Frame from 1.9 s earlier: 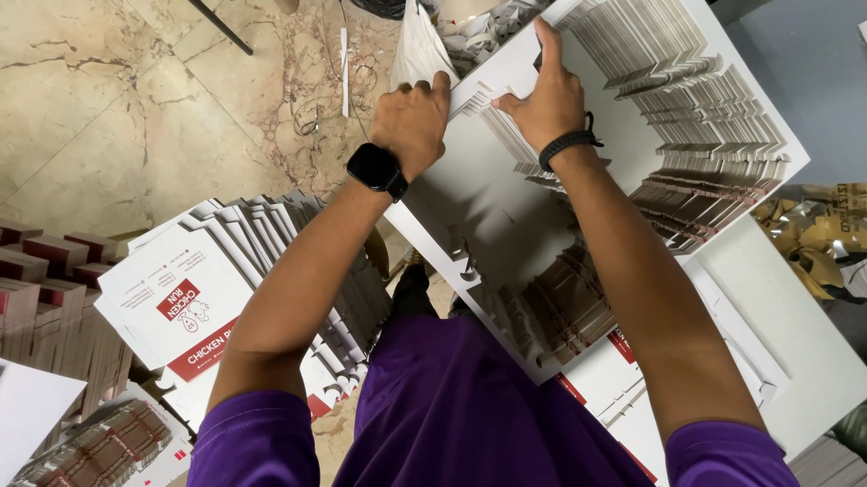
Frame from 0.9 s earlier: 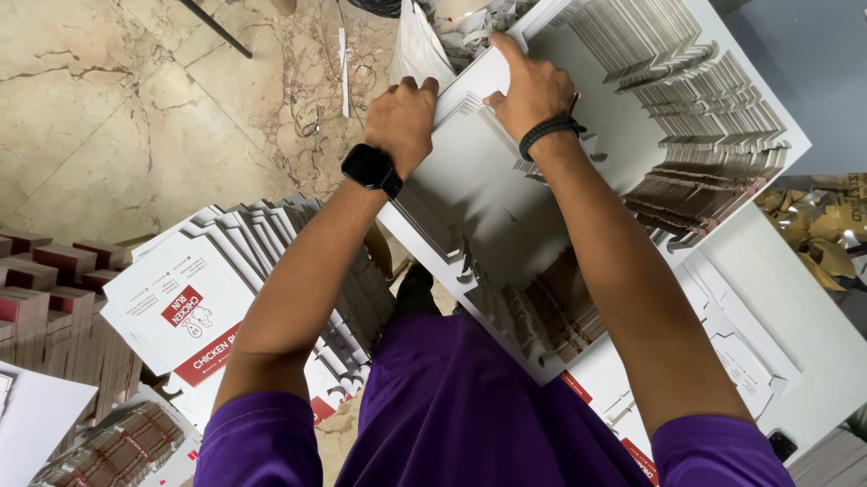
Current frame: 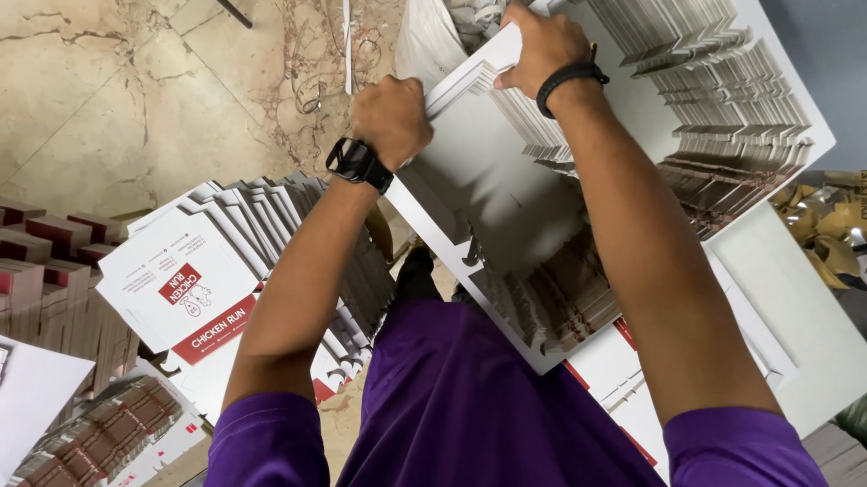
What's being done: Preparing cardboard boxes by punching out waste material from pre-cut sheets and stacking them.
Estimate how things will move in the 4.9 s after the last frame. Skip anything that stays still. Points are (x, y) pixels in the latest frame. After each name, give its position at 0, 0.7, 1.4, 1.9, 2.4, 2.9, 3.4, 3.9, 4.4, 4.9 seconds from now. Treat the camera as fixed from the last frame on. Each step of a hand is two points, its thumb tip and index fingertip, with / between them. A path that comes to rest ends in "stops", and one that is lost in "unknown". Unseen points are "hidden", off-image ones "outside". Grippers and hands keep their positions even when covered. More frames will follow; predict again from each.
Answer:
white cut-out cardboard frames: (589, 156) (631, 174) (623, 154) (678, 255) stops
thin white cardboard trim strip: hidden hidden (696, 435) (696, 435) (725, 419) (779, 457) (768, 458) outside outside outside
left hand: (421, 124)/(409, 111) (447, 136)/(422, 92) (554, 129)/(573, 103) unknown
right hand: (494, 85)/(508, 32) (737, 100)/(759, 110) outside outside (683, 471)/(697, 484) outside outside outside outside outside

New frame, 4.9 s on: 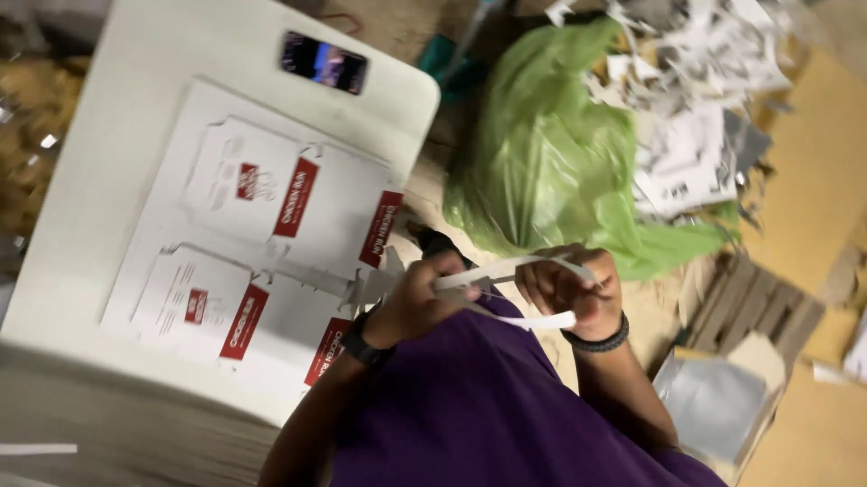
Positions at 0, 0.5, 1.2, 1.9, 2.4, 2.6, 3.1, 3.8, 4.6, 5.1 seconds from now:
thin white cardboard trim strip: (494, 281) (508, 311) (750, 61) hidden hidden hidden hidden hidden hidden hidden
Chicken Run box blank: (244, 321) (244, 321) (244, 321) (242, 327) (230, 329) (198, 348) (272, 219) (296, 201) (222, 238) (296, 308)
Chicken Run box blank: (295, 196) (295, 196) (295, 196) (295, 196) (295, 196) (295, 196) (295, 196) (296, 195) (204, 242) (274, 324)
left hand: (479, 298)/(467, 290) (538, 297)/(526, 293) (435, 230)/(407, 204) (326, 348)/(334, 344) (289, 371)/(301, 368) (254, 370)/(273, 380) (376, 251)/(391, 252) (343, 379)/(349, 363) (241, 370)/(222, 362) (258, 374)/(220, 397)
right hand: (588, 307)/(570, 316) (496, 333)/(543, 313) (699, 107)/(744, 88) (721, 128)/(704, 125) (519, 179)/(513, 185) (485, 177)/(478, 183) (495, 176)/(489, 180) (377, 208)/(394, 216) (281, 233)/(287, 224) (351, 246)/(336, 226)

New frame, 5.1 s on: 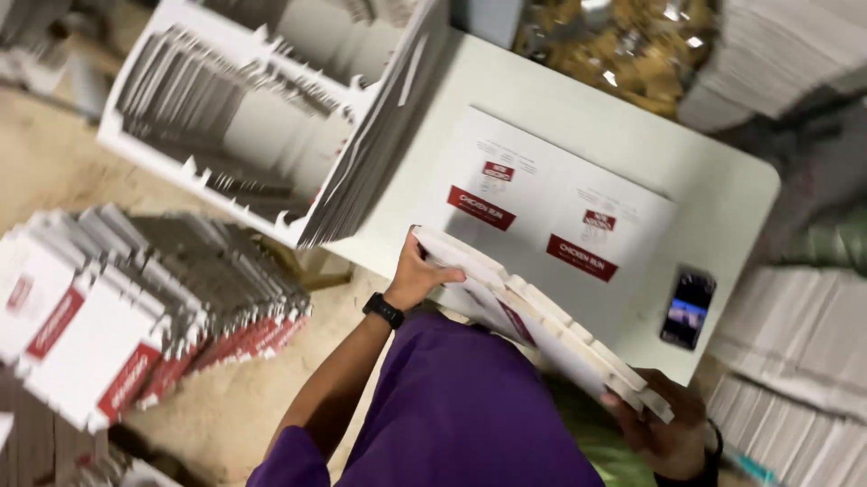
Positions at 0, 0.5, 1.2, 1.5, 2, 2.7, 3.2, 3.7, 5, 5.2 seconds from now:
Chicken Run box blank: (535, 325) (537, 295) (544, 313) (445, 362) (197, 344) (47, 341) (54, 330) (54, 330) hidden hidden
Chicken Run box blank: (539, 321) (539, 291) (546, 306) (446, 357) (205, 339) (49, 337) (56, 328) (56, 328) hidden hidden
left hand: (466, 275)/(440, 232) (468, 283)/(437, 232) (444, 290)/(429, 272) (380, 352)/(353, 319) outside outside outside (341, 480)/(372, 485) (440, 269)/(441, 249) (415, 248)/(408, 235)
right hand: (606, 395)/(620, 380) (620, 324)/(647, 297) (621, 317)/(645, 304) unknown

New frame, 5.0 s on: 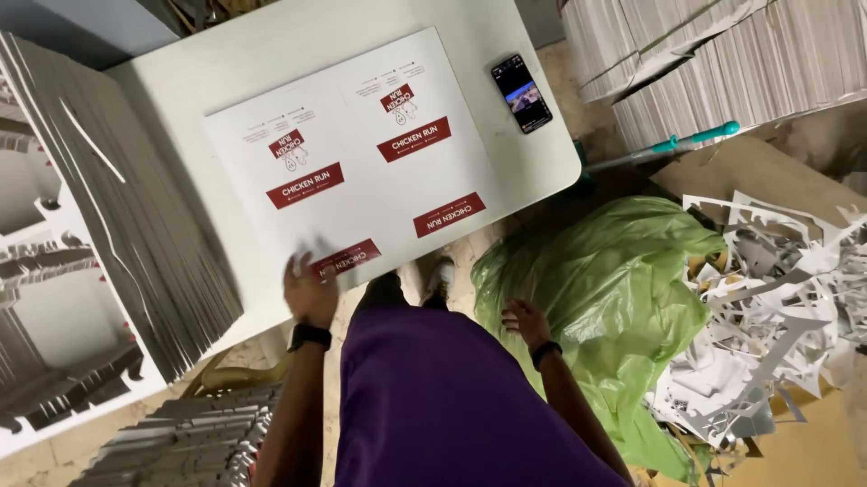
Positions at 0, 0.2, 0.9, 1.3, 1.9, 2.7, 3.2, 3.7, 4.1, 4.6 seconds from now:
batch of printed Chicken Run sheets: (359, 162) (357, 166) (356, 171) (357, 172) (357, 172) (357, 171) (356, 172) (377, 181) (384, 179) (372, 153)
left hand: (332, 268)/(314, 255) (303, 272)/(289, 269) (286, 278)/(279, 278) (290, 287)/(271, 288) (288, 279)/(271, 284) (281, 265)/(260, 278) (281, 260)/(275, 264) (307, 275)/(295, 277) (322, 261)/(314, 275) (361, 270)/(356, 296)
right hand: (506, 300)/(506, 301) (498, 296)/(501, 298) (489, 224)/(491, 227) (506, 197)/(507, 190) (490, 203)/(499, 191) (487, 205)/(497, 192) (485, 208)/(500, 192) (499, 171)/(509, 168) (482, 122)/(487, 133) (485, 106)/(481, 90)

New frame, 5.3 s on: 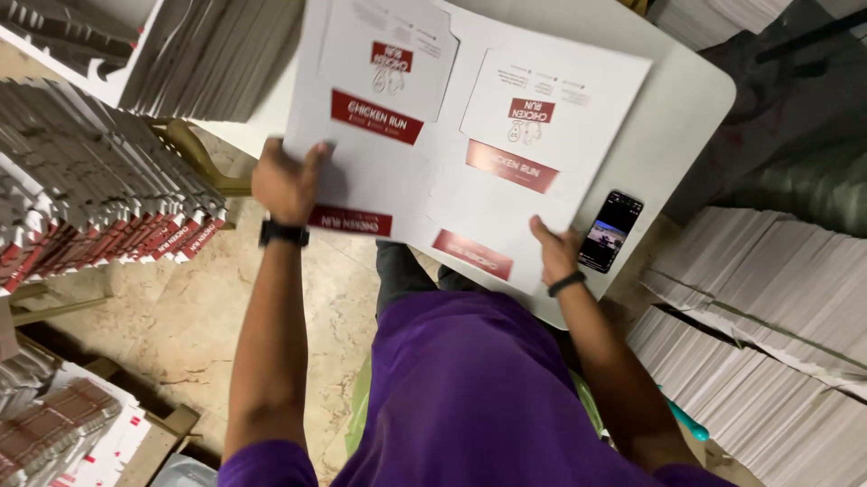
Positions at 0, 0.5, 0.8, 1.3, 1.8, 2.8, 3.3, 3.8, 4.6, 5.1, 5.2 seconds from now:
batch of printed Chicken Run sheets: (444, 142) (429, 143) (434, 151) (436, 148) (432, 150) (424, 140) stops
left hand: (324, 148)/(292, 150) (418, 241)/(412, 248) (418, 241)/(409, 246) (418, 237)/(403, 241) (411, 251)/(408, 249) (445, 268)/(433, 262) (445, 266)/(508, 237) (442, 261)/(508, 235) (442, 258)/(505, 236) (451, 258)/(509, 235) (454, 258)/(507, 232)
right hand: (530, 216)/(540, 212) (480, 226)/(476, 230) (514, 248)/(543, 225) (424, 252)/(447, 181) (433, 242)/(448, 176) (471, 281)/(453, 292) (470, 289)/(446, 285) (464, 287)/(431, 287) (459, 293)/(434, 305) (471, 280)/(447, 299) (472, 277)/(448, 291)

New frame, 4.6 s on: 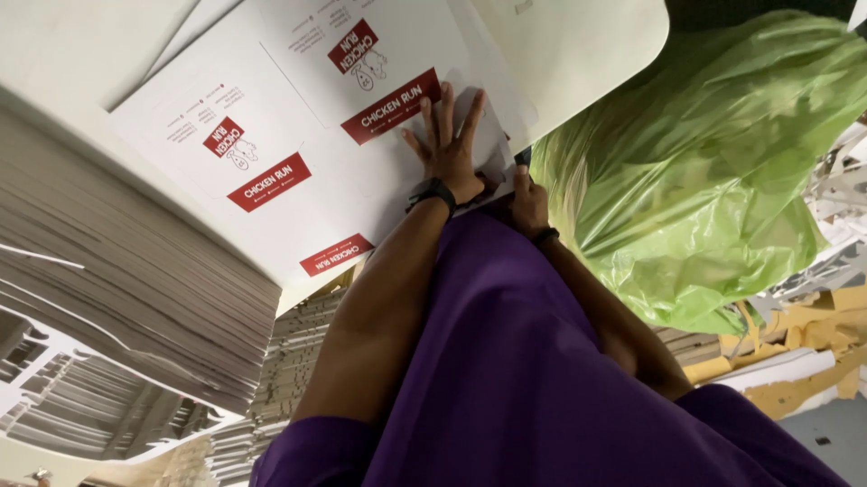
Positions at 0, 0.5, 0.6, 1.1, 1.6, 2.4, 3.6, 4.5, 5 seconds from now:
batch of printed Chicken Run sheets: (329, 142) (328, 142) (329, 148) (324, 143) (322, 147) (321, 148) (304, 133) (304, 140) (310, 149)
left hand: (467, 184)/(477, 93) (472, 176)/(478, 92) (474, 172)/(474, 91) (450, 155)/(468, 88) (458, 124)/(465, 89) (483, 183)/(460, 98) (418, 17)/(300, 11) (419, 28)/(323, 18) (451, 71)/(347, 11)
right hand: (520, 167)/(518, 201) (513, 152)/(518, 190) (509, 153)/(509, 187) (494, 181)/(496, 180) (464, 192)/(491, 193) (439, 39)/outside (423, 6)/outside (387, 32)/(375, 6) outside/(416, 39)

